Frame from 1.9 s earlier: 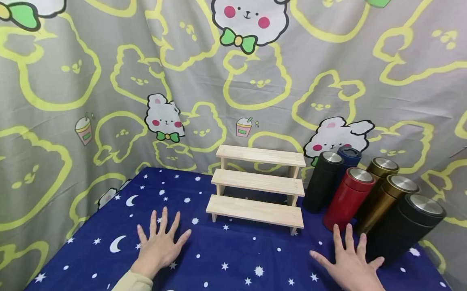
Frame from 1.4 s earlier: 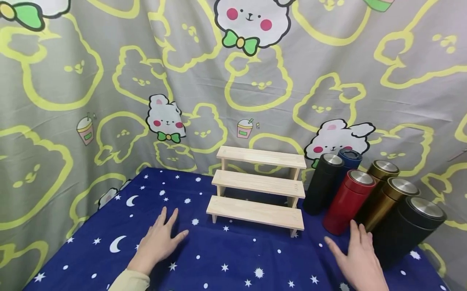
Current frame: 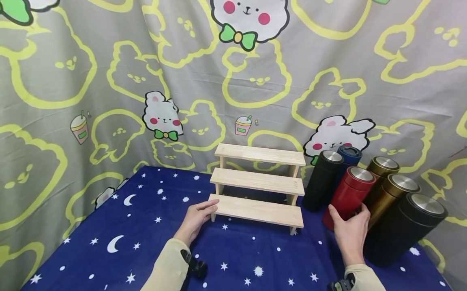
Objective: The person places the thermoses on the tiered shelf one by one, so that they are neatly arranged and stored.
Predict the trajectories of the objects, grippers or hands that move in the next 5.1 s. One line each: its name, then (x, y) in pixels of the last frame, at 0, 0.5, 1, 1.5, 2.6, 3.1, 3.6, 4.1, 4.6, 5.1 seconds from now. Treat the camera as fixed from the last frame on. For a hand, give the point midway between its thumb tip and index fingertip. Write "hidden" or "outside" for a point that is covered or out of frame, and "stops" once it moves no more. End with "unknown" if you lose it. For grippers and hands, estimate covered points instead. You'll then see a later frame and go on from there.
red thermos: (349, 199) (349, 199) (347, 200) (350, 203) (335, 193) (314, 184) (295, 179) (280, 170) (272, 166) (266, 162)
right hand: (351, 205) (352, 205) (350, 206) (352, 210) (337, 199) (315, 189) (295, 184) (282, 174) (273, 170) (267, 167)

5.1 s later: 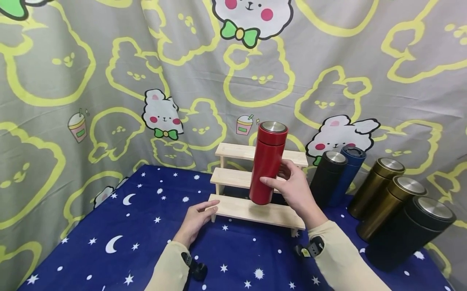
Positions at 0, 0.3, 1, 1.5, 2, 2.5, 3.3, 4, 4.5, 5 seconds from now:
red thermos: (267, 162) (264, 155) (261, 143) (259, 131) (257, 120) (253, 118) stops
right hand: (269, 168) (265, 161) (262, 148) (260, 136) (258, 125) (255, 122) (254, 125) (265, 133) (278, 145) (291, 159)

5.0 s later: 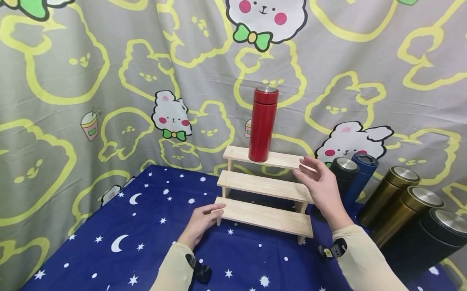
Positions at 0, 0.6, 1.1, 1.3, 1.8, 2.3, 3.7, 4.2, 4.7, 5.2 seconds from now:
right hand: (301, 164) (310, 177) (319, 189) (322, 193) (331, 207) (341, 226) (402, 266) unknown

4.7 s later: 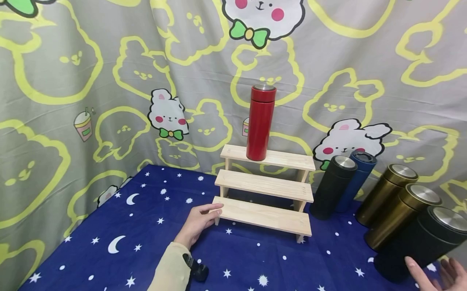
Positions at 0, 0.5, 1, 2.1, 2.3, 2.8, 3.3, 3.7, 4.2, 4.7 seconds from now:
black thermos: (422, 243) (422, 243) (422, 243) (425, 243) (417, 237) (390, 221) (368, 207) (358, 199) (344, 187) (334, 181)
right hand: (437, 265) (421, 253) (417, 252) (414, 252) (407, 245) (387, 229) (365, 216) (354, 207) (343, 193) (331, 189)

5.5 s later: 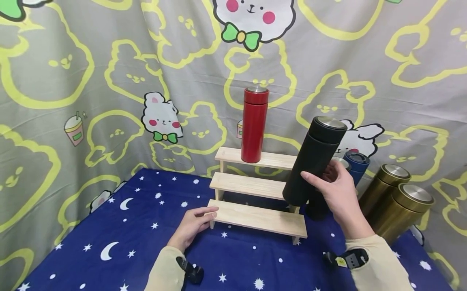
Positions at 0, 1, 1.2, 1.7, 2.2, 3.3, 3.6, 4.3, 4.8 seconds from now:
black thermos: (313, 161) (303, 138) (301, 134) (299, 127) stops
right hand: (313, 166) (304, 142) (302, 138) (301, 130) (300, 130) (313, 135) (315, 142) (328, 168) (345, 182)

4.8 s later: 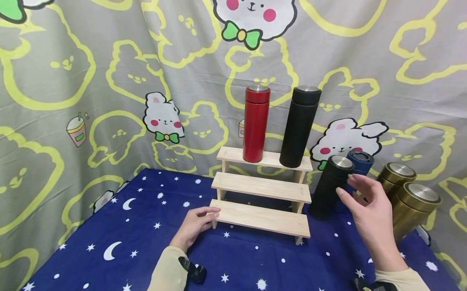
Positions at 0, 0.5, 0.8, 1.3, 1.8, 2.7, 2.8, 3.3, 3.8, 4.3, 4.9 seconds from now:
black thermos: (330, 188) (330, 188) (330, 188) (330, 188) (333, 187) (329, 185) (329, 185) (331, 188) (333, 191) (342, 197) (345, 196)
right hand: (349, 182) (354, 190) (351, 192) (342, 189) (337, 192) (334, 191) (334, 191) (335, 192) (339, 194) (343, 198) (347, 197)

